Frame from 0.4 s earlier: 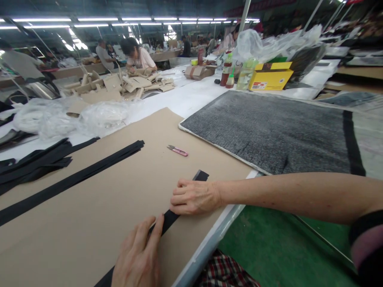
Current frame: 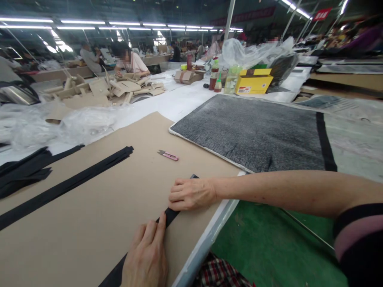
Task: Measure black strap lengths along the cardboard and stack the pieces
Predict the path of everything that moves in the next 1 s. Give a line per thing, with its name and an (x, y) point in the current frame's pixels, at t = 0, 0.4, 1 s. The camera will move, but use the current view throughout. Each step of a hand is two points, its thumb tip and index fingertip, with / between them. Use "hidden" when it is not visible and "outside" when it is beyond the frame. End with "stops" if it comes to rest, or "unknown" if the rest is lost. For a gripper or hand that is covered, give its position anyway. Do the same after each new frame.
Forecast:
black fabric strap: (168, 217) (167, 217) (179, 204)
left hand: (152, 239)/(164, 215) (155, 233)/(171, 206) (163, 221)/(175, 211)
right hand: (175, 209)/(176, 207) (183, 202)/(182, 200) (195, 192)/(192, 190)

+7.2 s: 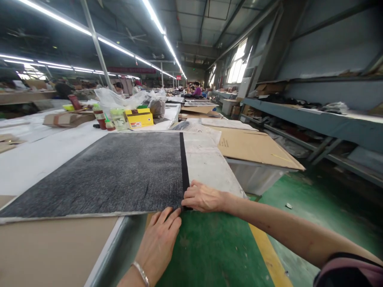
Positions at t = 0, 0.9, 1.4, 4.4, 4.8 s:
black fabric strap: (184, 166) (205, 129) (174, 147) hidden hidden
left hand: (172, 228)/(182, 223) (172, 236)/(184, 228) (137, 257)/(141, 236) unknown
right hand: (187, 207)/(187, 207) (240, 113)/(239, 114) (127, 147)/(131, 145) unknown

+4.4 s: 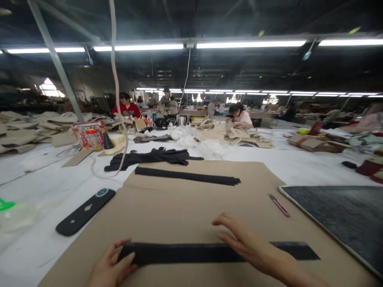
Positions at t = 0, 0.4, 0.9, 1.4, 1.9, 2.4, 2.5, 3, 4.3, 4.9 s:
black fabric strap: (215, 253) (220, 259) (215, 260) (214, 259) (214, 259) (213, 259) (212, 259) (211, 260) stops
left hand: (136, 253)/(128, 243) (127, 260)/(121, 249) outside/(129, 269) outside/(121, 269) outside/(120, 269) outside/(118, 269) outside/(118, 268) outside/(117, 268) outside/(121, 259) outside/(128, 259)
right hand: (225, 236)/(215, 228) (140, 262)/(137, 256) (132, 260)/(128, 260) (129, 261)/(124, 258) (133, 258)/(124, 262) (130, 265)/(123, 267) (129, 265)/(123, 266) (127, 267)/(121, 263) (138, 266)/(141, 267) (143, 269)/(145, 268)

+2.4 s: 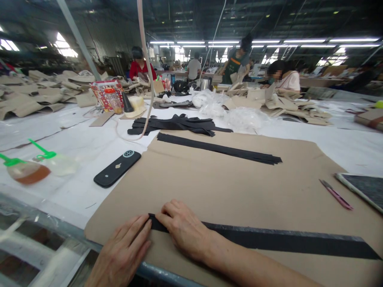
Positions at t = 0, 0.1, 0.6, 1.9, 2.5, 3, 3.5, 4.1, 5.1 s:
black fabric strap: (257, 238) (257, 238) (256, 239) (248, 234) (250, 234) (251, 235) (255, 237) (258, 239) (245, 239)
left hand: (146, 241)/(153, 223) (146, 241)/(153, 223) (144, 241)/(152, 222) (146, 236)/(155, 216) (154, 238)/(162, 217) (155, 242)/(165, 218) (154, 238)/(165, 218) (155, 238)/(164, 218) (194, 243)/(212, 226)
right hand: (164, 222)/(158, 222) (163, 222)/(157, 222) (162, 224)/(155, 219) (172, 225)/(175, 226) (178, 230)/(178, 228) (195, 232)/(194, 231) (209, 236)/(208, 236) (210, 237)/(208, 236) (236, 241)/(235, 242)

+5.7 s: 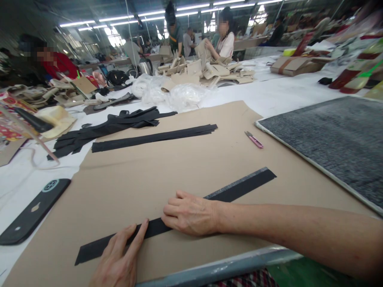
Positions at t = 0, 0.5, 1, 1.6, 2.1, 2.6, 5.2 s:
black fabric strap: (181, 215) (178, 219) (185, 217) (207, 211) (214, 209) (222, 210) (249, 202)
left hand: (127, 250)/(145, 222) (124, 248)/(153, 222) (154, 238)/(169, 212) (187, 226)/(204, 207) (184, 224)/(205, 207) unknown
right hand: (171, 224)/(174, 222) (188, 218)/(189, 218) (204, 213)/(205, 213) (220, 210)/(220, 211) (236, 207)/(231, 205) (250, 203)/(248, 204) (313, 183)/(296, 179)

